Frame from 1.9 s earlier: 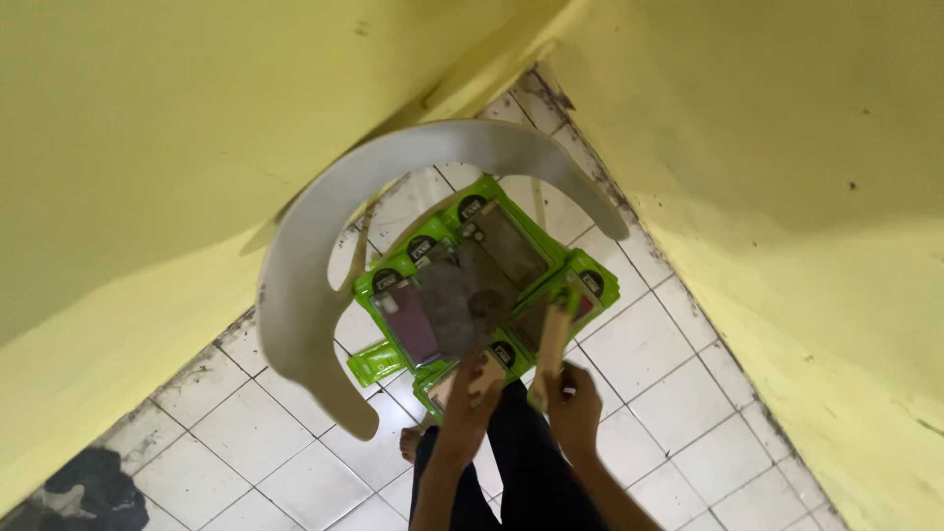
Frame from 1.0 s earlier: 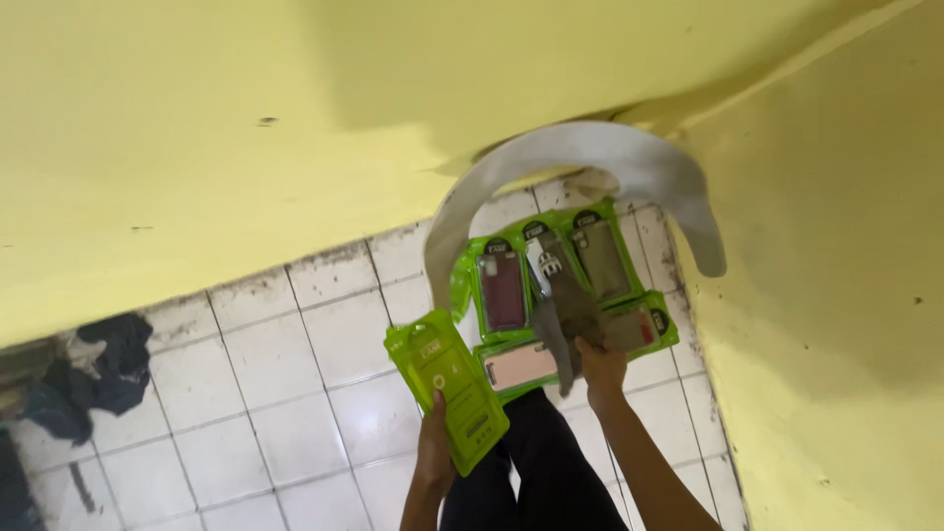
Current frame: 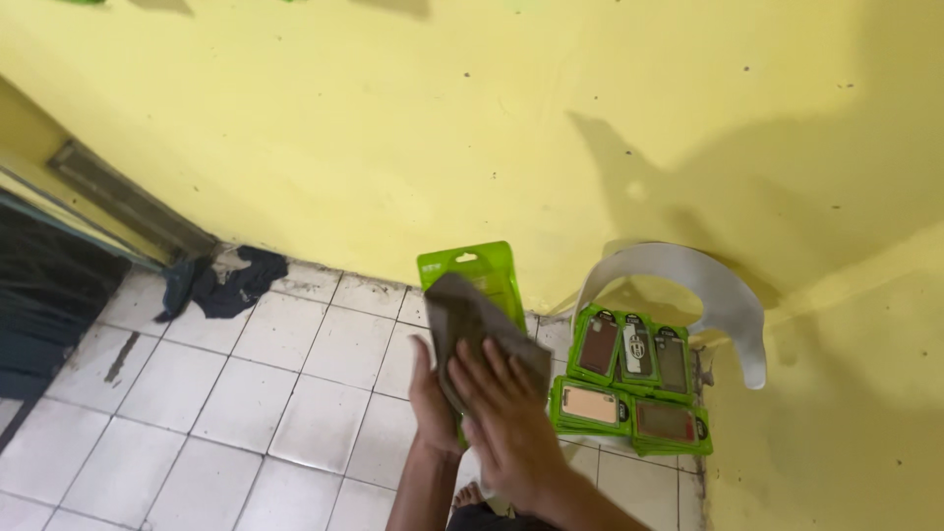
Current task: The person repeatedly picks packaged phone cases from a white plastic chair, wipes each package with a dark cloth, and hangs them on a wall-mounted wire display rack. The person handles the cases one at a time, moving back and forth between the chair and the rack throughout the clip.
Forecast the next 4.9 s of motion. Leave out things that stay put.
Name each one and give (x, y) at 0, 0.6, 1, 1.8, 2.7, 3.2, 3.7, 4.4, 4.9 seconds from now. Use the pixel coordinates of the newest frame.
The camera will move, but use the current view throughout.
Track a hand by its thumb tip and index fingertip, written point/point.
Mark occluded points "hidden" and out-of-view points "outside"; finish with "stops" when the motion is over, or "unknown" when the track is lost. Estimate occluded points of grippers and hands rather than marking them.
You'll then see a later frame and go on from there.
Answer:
pink phone case in green package: (476, 332) (533, 320) (605, 363) (562, 411) (565, 455) (486, 421) (369, 449) (63, 428) outside
dark brown cloth: (479, 339) (572, 356) (717, 256) (630, 351) (641, 356) (599, 350) stops
left hand: (415, 346)/(480, 328) (542, 334)/(567, 308) (621, 338)/(639, 313) (610, 374)/(569, 339) (566, 428)/(558, 423) (527, 440)/(478, 395) (321, 465)/(254, 445) outside outside
right hand: (463, 418)/(458, 358) (546, 429)/(540, 364) (684, 293)/(705, 231) (631, 411)/(622, 372) (620, 385)/(627, 379) (496, 395)/(490, 387) (345, 389)/(344, 403) outside outside

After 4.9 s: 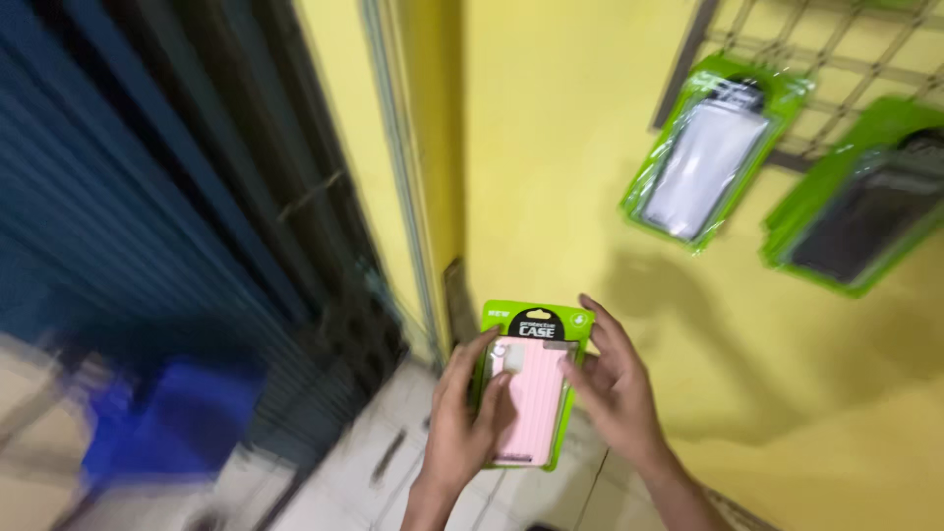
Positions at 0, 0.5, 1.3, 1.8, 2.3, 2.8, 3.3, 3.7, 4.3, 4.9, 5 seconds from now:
pink phone case in green package: (528, 385) (633, 108) outside outside outside outside outside hidden hidden hidden hidden
left hand: (504, 377)/(493, 332) (600, 33)/outside outside outside outside outside (636, 315)/(659, 326) (693, 494)/(708, 521) outside outside outside
right hand: (565, 360)/(581, 308) (658, 48)/outside outside outside outside outside (718, 370)/(742, 354) outside outside outside outside

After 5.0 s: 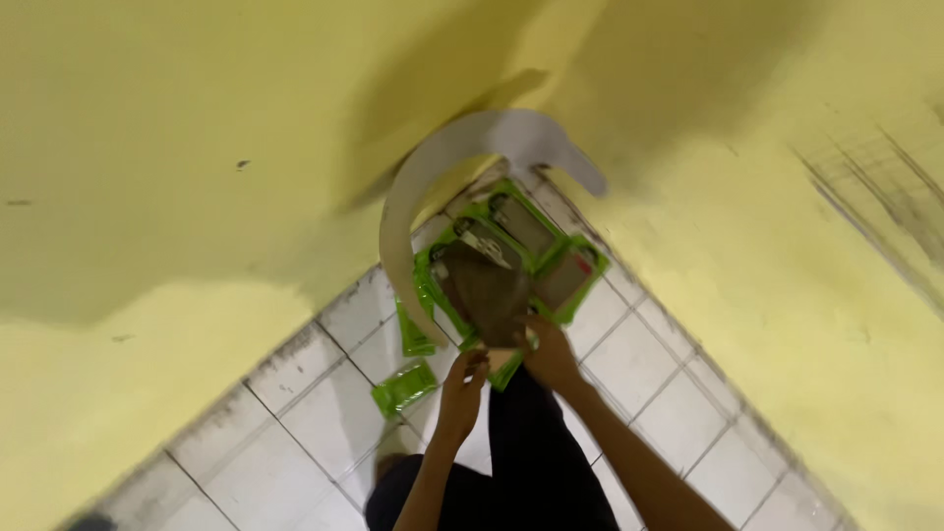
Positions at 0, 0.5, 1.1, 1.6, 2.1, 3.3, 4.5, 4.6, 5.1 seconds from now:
dark brown cloth: (485, 294) (472, 290) (559, 281) (643, 311) outside (726, 348) (679, 235) (747, 224) (606, 305)
maroon phone case in green package: (444, 289) (444, 289) (459, 268) (572, 349) (507, 399) (583, 255) (547, 345) (552, 340) (547, 305)
left hand: (484, 364)/(484, 349) (460, 318)/(442, 314) (465, 298)/(443, 300) (568, 407)/(546, 349) (470, 503)/(473, 426) (564, 352)/(574, 284) (547, 336)/(480, 353) (550, 336)/(490, 334) (555, 342)/(525, 304)
right hand: (518, 337)/(519, 318) (486, 289)/(485, 256) (573, 295)/(566, 280) (634, 356)/(616, 291) outside (703, 404)/(644, 384) (648, 216)/(603, 194) (672, 239)/(626, 177) (634, 338)/(589, 315)

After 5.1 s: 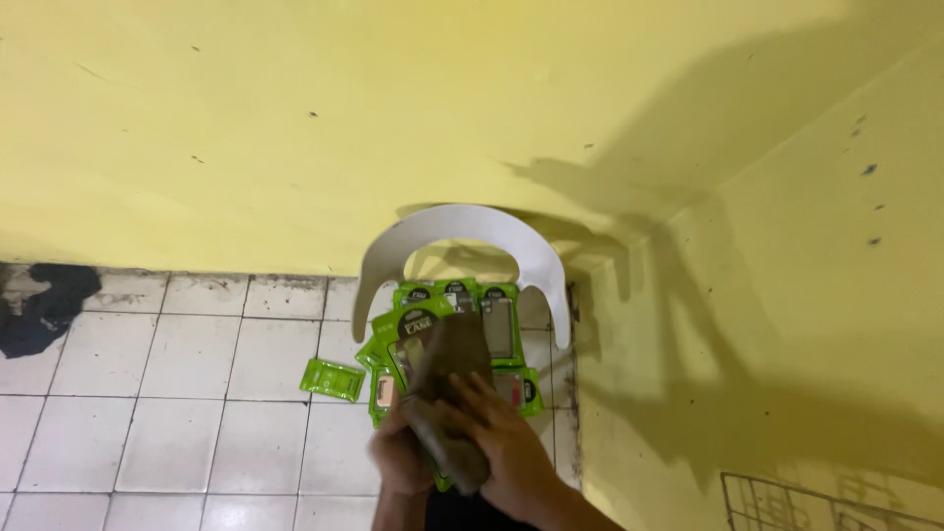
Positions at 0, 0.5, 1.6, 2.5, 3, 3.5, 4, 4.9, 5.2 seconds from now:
dark brown cloth: (448, 395) (485, 354) (502, 360) stops
maroon phone case in green package: (428, 369) (441, 442) outside outside outside hidden hidden hidden hidden
left hand: (412, 403)/(424, 360) (435, 436)/(433, 431) outside outside outside unknown
right hand: (465, 458)/(449, 406) (492, 392)/(488, 348) (165, 498)/(177, 502) outside outside unknown

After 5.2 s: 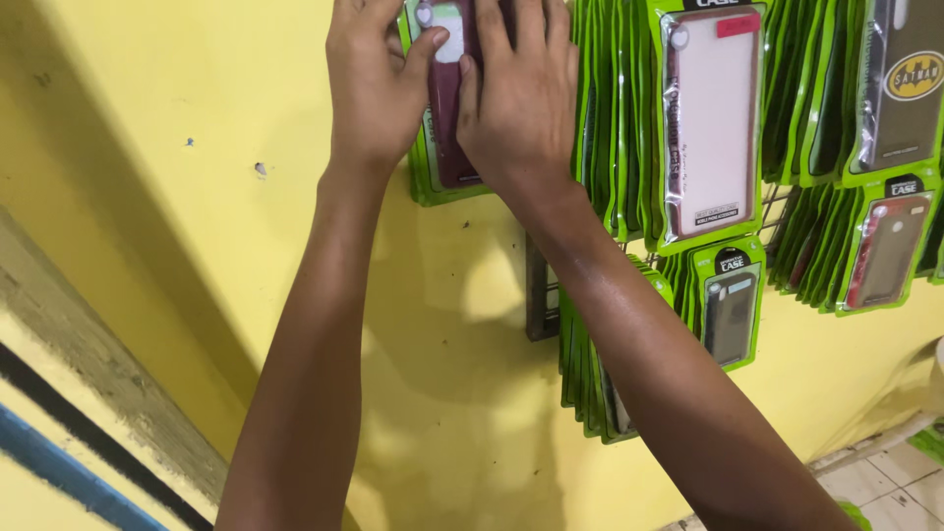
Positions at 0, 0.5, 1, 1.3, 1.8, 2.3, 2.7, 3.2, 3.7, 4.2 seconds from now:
dark brown cloth: (942, 428) (942, 428) (942, 428) (942, 428) (942, 428) (942, 428) (942, 428) (910, 411) (931, 402) outside
maroon phone case in green package: (454, 91) (450, 58) hidden hidden hidden hidden hidden hidden hidden hidden
black-and-white crest phone case in green package: (882, 409) (882, 409) (882, 409) (882, 409) (882, 409) (882, 409) (882, 409) (879, 400) (907, 397) outside
left hand: (441, 38)/outside (443, 45)/outside (567, 466)/(569, 437) (714, 507)/(712, 494) outside outside (935, 418)/(917, 411) (897, 418)/(871, 412) (923, 410)/(911, 417) outside
right hand: (471, 63)/outside (452, 95)/outside (676, 462)/(678, 425) outside/(838, 513) outside outside outside (917, 417)/(915, 401) (937, 411)/(928, 400) outside

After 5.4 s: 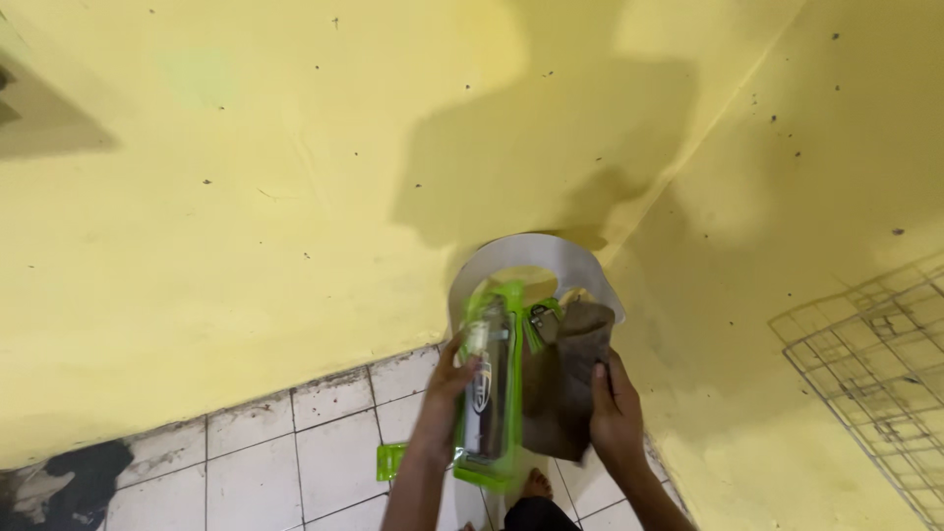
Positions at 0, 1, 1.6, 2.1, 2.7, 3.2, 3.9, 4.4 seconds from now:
dark brown cloth: (566, 379) (469, 391) (561, 412) (548, 326) stops
black-and-white crest phone case in green package: (488, 386) (459, 377) (497, 357) (514, 349) (526, 354) (526, 354) (521, 358) (524, 376)
left hand: (476, 366)/(465, 345) (437, 349)/(451, 320) (484, 357)/(472, 350) (502, 341)/(501, 344) (504, 368)/(495, 364) (427, 439)/(432, 439) (463, 457)/(468, 453) (484, 447)/(487, 446)
right hand: (593, 368)/(596, 348) (461, 449)/(475, 378) (561, 383)/(563, 380) (555, 333)/(548, 317) (547, 371)/(542, 356) (460, 409)/(452, 399) (517, 387)/(536, 380) (517, 403)/(552, 375)

